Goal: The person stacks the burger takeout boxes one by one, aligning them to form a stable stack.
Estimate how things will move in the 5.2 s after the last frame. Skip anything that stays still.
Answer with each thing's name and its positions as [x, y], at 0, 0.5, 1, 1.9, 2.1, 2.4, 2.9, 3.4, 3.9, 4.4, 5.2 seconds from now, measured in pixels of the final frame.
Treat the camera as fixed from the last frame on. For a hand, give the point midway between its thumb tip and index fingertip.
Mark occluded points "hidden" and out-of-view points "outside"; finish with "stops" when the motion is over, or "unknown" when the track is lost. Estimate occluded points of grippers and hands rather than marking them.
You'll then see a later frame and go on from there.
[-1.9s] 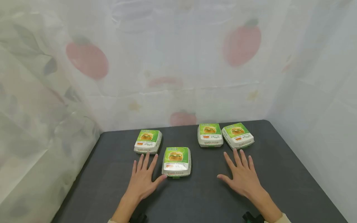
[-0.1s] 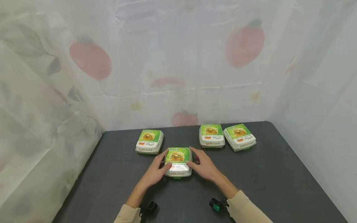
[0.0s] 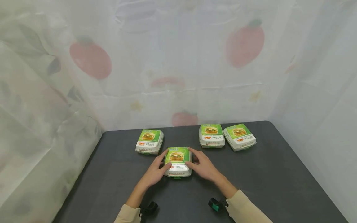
green and white burger box: [178, 162] [179, 162] [180, 162] [190, 163] [193, 164] [198, 168] [201, 172] stops
left hand: [166, 157] [167, 157] [168, 157] [178, 158] [181, 160] [185, 162] [189, 166] stops
right hand: [183, 156] [183, 155] [184, 155] [195, 157] [198, 158] [203, 160] [206, 165] [208, 166] [216, 158] [225, 146] [238, 131]

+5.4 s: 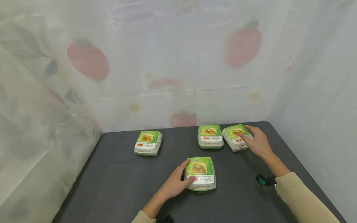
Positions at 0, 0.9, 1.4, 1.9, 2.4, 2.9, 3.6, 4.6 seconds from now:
green and white burger box: [238, 138] [238, 138] [239, 138] [240, 136] [241, 136] [239, 135] [230, 139] [215, 153]
right hand: [239, 130] [241, 135] [242, 135] [244, 134] [246, 133] [245, 133] [236, 137] [221, 150]

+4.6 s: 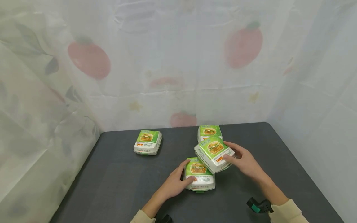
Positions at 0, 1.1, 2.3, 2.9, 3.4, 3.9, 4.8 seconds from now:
green and white burger box: [215, 154] [213, 159] [202, 162] [200, 164] stops
left hand: [188, 168] [188, 165] [189, 161] [186, 161] [186, 161] [183, 160] [153, 144]
right hand: [221, 151] [219, 155] [209, 162] stops

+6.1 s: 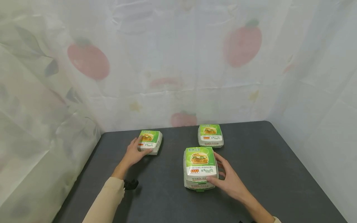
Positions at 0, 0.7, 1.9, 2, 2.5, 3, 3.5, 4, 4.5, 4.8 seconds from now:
green and white burger box: [149, 142] [150, 143] [157, 140] [159, 140] [164, 139] [169, 138] [175, 140] [182, 143] [187, 144] [189, 146]
left hand: [142, 142] [143, 143] [150, 140] [151, 140] [156, 140] [161, 140] [167, 142] [173, 146] [178, 147] [182, 149]

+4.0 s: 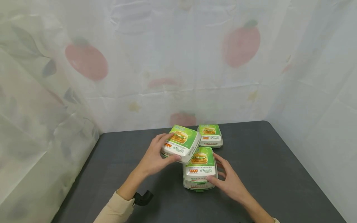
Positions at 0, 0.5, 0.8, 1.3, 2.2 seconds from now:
green and white burger box: [181, 144] [187, 145] [189, 146] [191, 148] [193, 149]
left hand: [173, 146] [178, 148] [181, 149] [183, 151] [185, 152]
right hand: [207, 165] [207, 165] [207, 165] [209, 161] [203, 154]

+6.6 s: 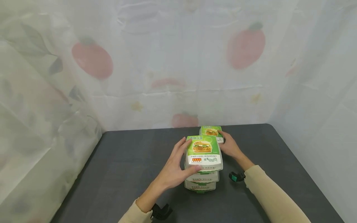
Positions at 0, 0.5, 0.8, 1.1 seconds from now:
right hand: [213, 137] [214, 136] [216, 134] [217, 131]

